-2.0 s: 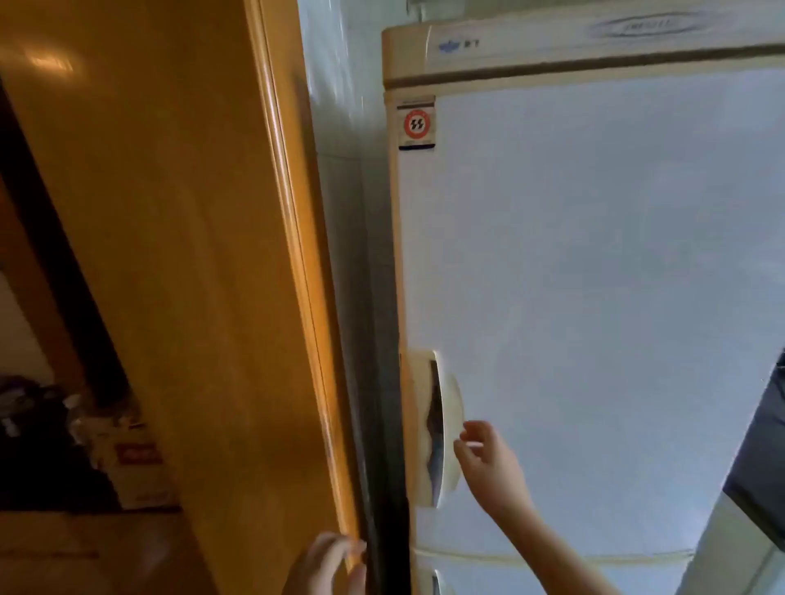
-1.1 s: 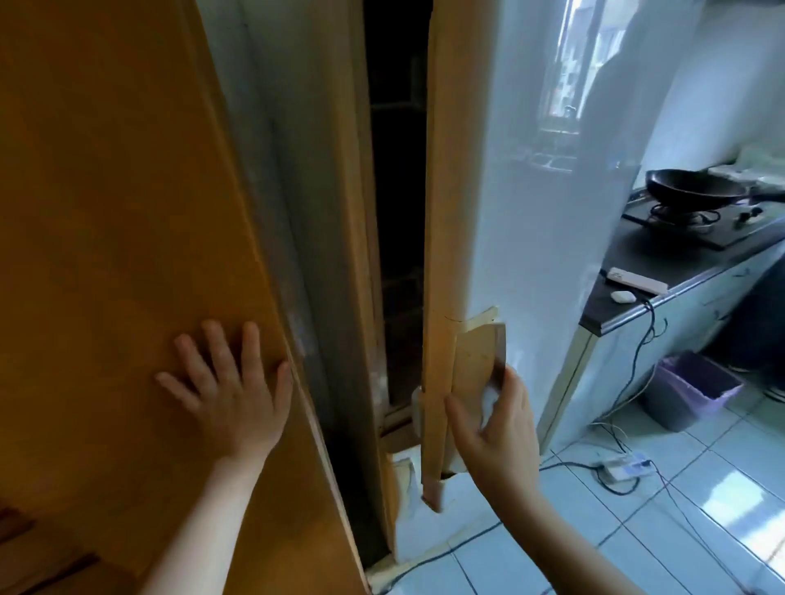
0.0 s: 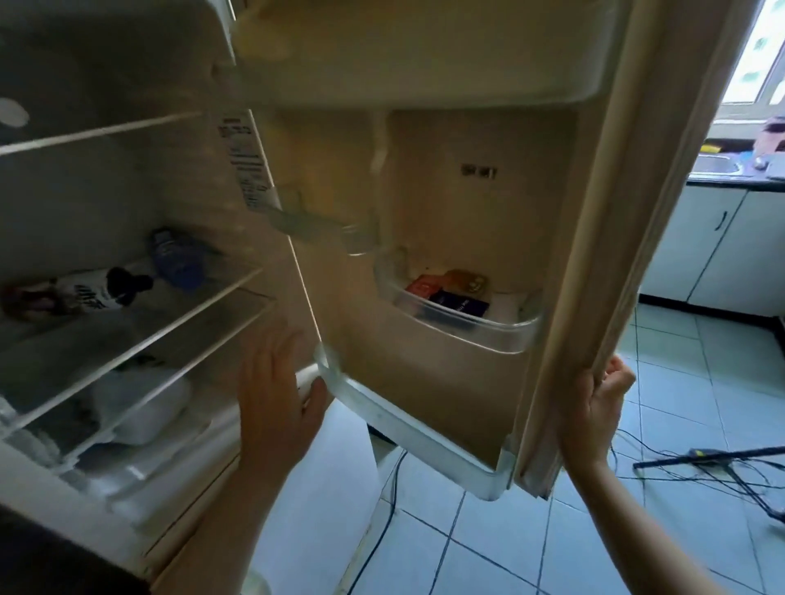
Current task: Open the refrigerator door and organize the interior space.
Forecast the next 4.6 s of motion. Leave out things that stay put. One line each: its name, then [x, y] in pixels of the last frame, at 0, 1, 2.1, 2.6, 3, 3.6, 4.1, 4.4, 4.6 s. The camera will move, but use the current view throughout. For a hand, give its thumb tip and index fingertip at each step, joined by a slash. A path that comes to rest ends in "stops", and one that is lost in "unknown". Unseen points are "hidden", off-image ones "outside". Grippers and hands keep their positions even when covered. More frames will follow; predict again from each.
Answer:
white upper refrigerator door: [460, 233] [453, 152] [266, 184] [266, 184] [266, 184] [266, 184] hidden hidden hidden
iced tea bottle with black cap: [76, 294] [76, 294] [76, 294] [76, 294] [84, 296] [78, 302] [9, 293] [6, 291] [13, 287]
blue sports drink bottle: [178, 258] [178, 258] [178, 258] [178, 258] [180, 258] [176, 257] [164, 226] stops
left hand: [325, 369]/[302, 332] [392, 224]/[373, 191] [316, 241]/[304, 208] [138, 303]/[109, 281] [108, 304]/[108, 259] [111, 296]/[102, 259] [26, 253]/outside [18, 250]/outside [26, 243]/outside
right hand: [588, 370]/[593, 358] [477, 232]/[478, 207] [437, 224]/[443, 193] [274, 279]/[247, 255] [197, 272]/[151, 256] [182, 281]/[145, 265] [123, 172]/[139, 166] [113, 180]/[125, 173] [127, 201]/[126, 180]

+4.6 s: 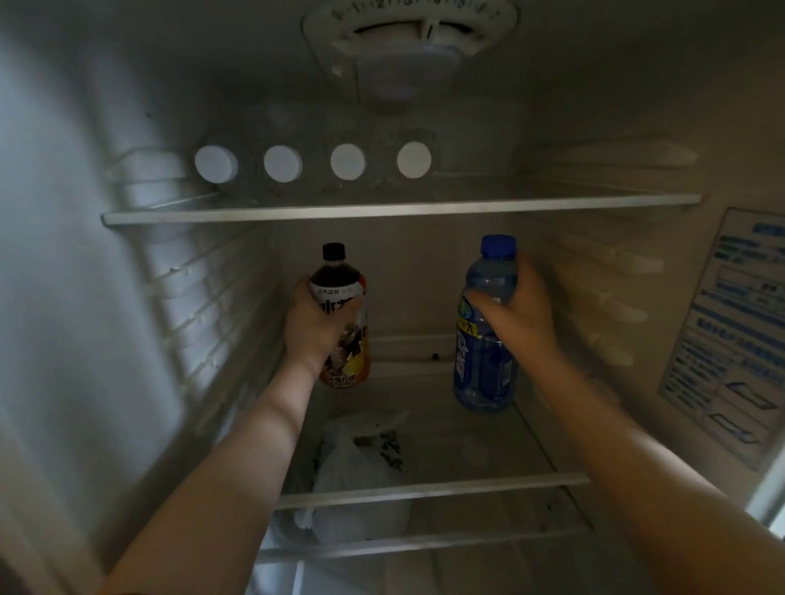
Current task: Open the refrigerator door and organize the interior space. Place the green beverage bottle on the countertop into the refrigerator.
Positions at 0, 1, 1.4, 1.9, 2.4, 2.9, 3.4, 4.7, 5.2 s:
iced tea bottle with black cap: [340, 319] [330, 310] [323, 310] [323, 306] [312, 304] [310, 301] [308, 297] hidden hidden
blue sports drink bottle: [488, 326] [479, 319] [477, 321] [478, 304] [482, 293] [482, 293] [482, 291] hidden hidden
left hand: [358, 296]/[315, 276] [362, 340]/[307, 313] [337, 338]/[298, 317] [348, 350]/[296, 335] [322, 344]/[292, 325] stops
right hand: [469, 291]/[484, 264] [458, 370]/[498, 336] [454, 373]/[492, 337] [456, 346]/[498, 332] [459, 331]/[501, 323] [461, 332]/[501, 325] [460, 325]/[503, 320] unknown

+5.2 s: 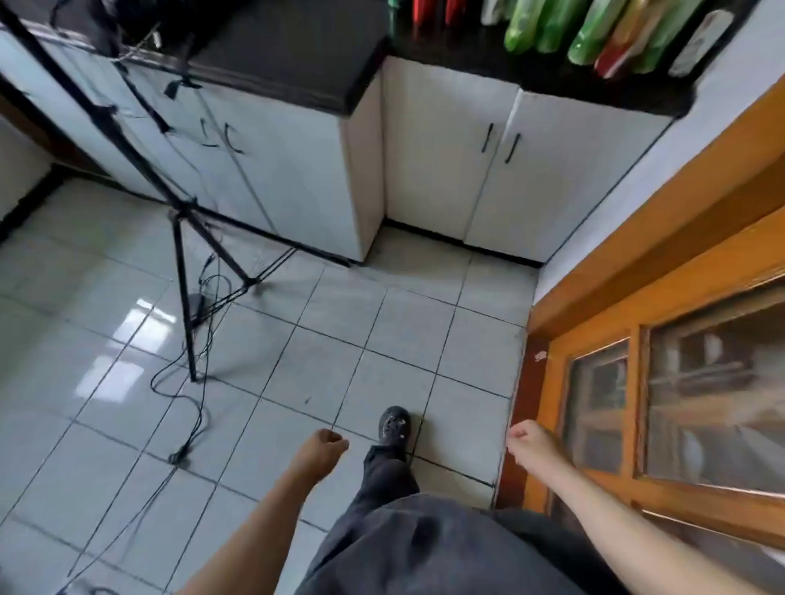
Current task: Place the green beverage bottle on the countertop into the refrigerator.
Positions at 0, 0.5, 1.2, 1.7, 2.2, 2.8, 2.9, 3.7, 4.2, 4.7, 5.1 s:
green tea bottle with yellow-green cap: [525, 25] [525, 25] [525, 25] [525, 25] [537, 22] [505, 17] [487, 26] [353, 220] outside outside hidden
green tea bottle with green cap and white label: [559, 22] [559, 22] [559, 22] [559, 22] [573, 19] [575, 3] outside [369, 142] [160, 504] outside hidden
left hand: [345, 449]/[342, 458] [422, 293]/[415, 294] [495, 111]/[497, 114] outside outside outside outside [294, 161]/[295, 175] outside unknown
right hand: [510, 441]/[505, 445] [570, 395]/[566, 392] [609, 152]/[602, 154] outside outside outside outside [356, 81]/[345, 94] [89, 516]/[61, 515] unknown

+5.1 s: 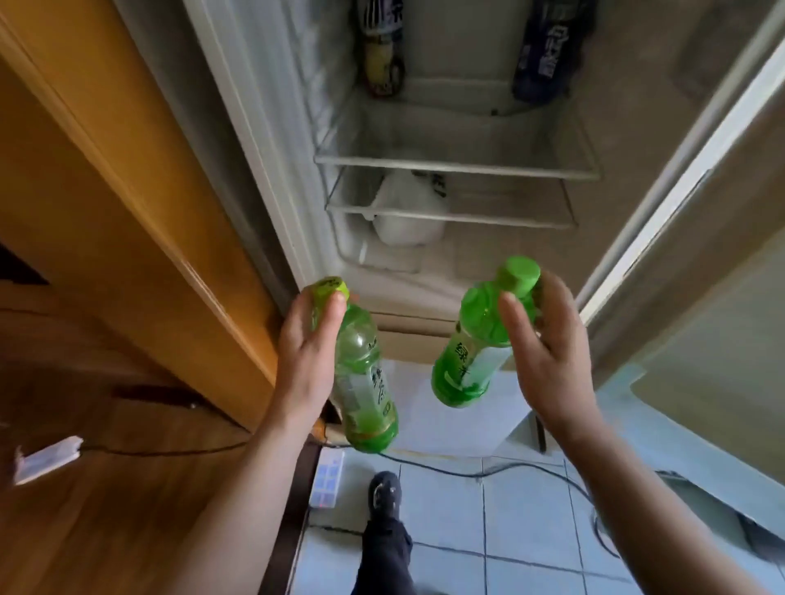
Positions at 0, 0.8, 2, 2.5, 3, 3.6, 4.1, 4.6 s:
green tea bottle with yellow-green cap: [359, 372] [384, 30] [374, 19] [370, 16] [365, 10] hidden hidden hidden
green tea bottle with green cap and white label: [481, 336] [443, 26] [417, 29] [412, 21] [408, 14] hidden hidden hidden
left hand: [338, 290]/[351, 283] outside [386, 72]/[372, 36] [376, 74]/[350, 40] [444, 163]/[454, 154] [446, 532]/[450, 529] outside unknown
right hand: [501, 294]/[505, 280] outside [415, 91]/[426, 66] [413, 90]/[422, 83] [508, 188]/[498, 171] outside outside unknown

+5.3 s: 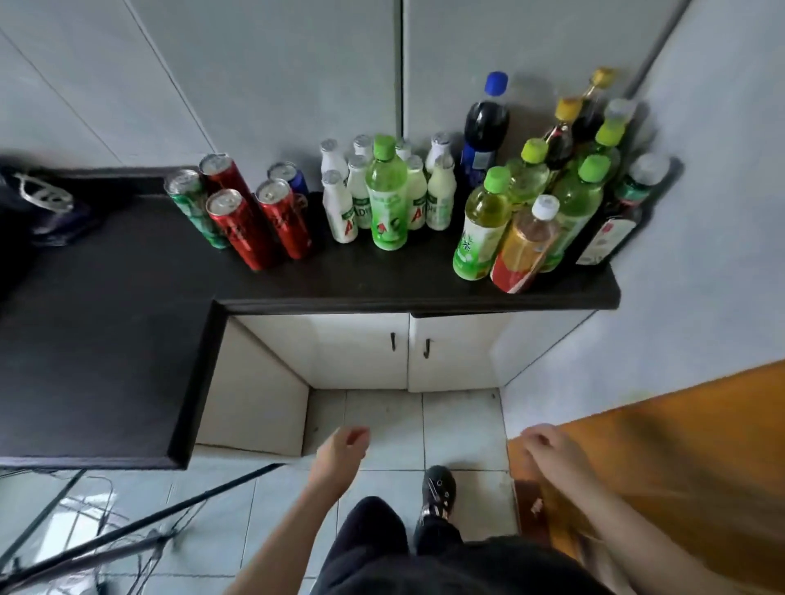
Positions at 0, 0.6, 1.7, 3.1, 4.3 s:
bright green bottle with green cap: [388, 196] [388, 196] [400, 238] outside hidden
amber-green tea bottle with green cap: [483, 227] [483, 227] [467, 222] hidden hidden
left hand: [366, 437]/[371, 441] [378, 159]/[365, 149] [385, 168]/[385, 180] unknown
right hand: [523, 437]/[516, 436] [485, 179]/[504, 156] [467, 179]/[475, 172] unknown

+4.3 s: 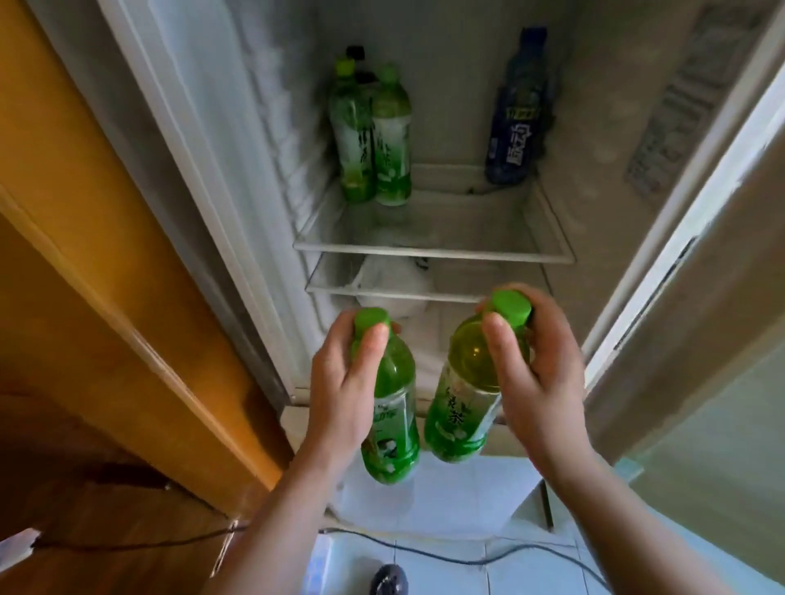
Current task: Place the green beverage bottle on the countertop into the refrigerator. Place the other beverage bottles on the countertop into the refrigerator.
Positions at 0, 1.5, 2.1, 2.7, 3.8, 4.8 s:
bright green bottle with green cap: [386, 399] [367, 211] [371, 190] [371, 190] hidden hidden
amber-green tea bottle with green cap: [475, 380] [398, 146] [381, 131] hidden hidden hidden
left hand: [380, 324]/[391, 322] [368, 202]/[348, 169] [368, 202]/[341, 164] [462, 424]/[467, 418] outside unknown
right hand: [494, 317]/[491, 296] [389, 201]/[408, 161] [427, 202]/[433, 181] [536, 531]/[533, 508] unknown

